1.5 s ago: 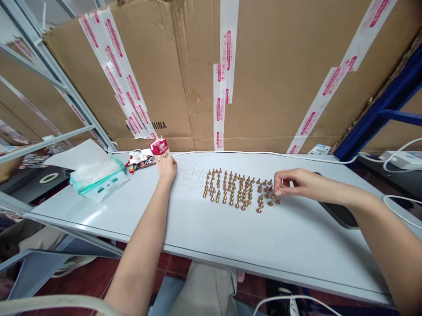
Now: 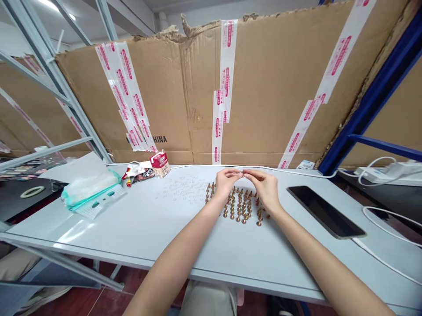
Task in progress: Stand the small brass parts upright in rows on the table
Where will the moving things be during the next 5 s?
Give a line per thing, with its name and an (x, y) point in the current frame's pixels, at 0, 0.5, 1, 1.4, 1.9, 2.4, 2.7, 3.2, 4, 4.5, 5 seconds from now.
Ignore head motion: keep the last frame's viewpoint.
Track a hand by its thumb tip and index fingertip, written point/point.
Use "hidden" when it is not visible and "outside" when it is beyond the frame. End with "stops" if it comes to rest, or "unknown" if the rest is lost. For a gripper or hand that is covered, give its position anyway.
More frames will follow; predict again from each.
small brass part: (243, 173) (247, 170) (246, 171) (250, 173) (251, 170) (248, 173) (248, 174) (246, 174) (251, 175) stops
small clear plastic ring: (241, 173) (245, 169) (245, 170) (249, 171) (250, 169) hidden hidden hidden hidden hidden hidden
left hand: (245, 173)/(242, 171) (249, 171)/(245, 169) (247, 170)/(248, 171) (250, 170)/(252, 171) (250, 170)/(250, 169) (250, 171)/(249, 171) (251, 172)/(249, 170) (247, 173)/(245, 169) (251, 175)/(253, 178) stops
right hand: (247, 173)/(244, 170) (250, 170)/(249, 169) (249, 172)/(246, 166) (253, 171)/(253, 170) (257, 172)/(254, 171) (253, 173)/(250, 171) (253, 173)/(250, 172) (250, 173)/(249, 177) (253, 172)/(256, 182) stops

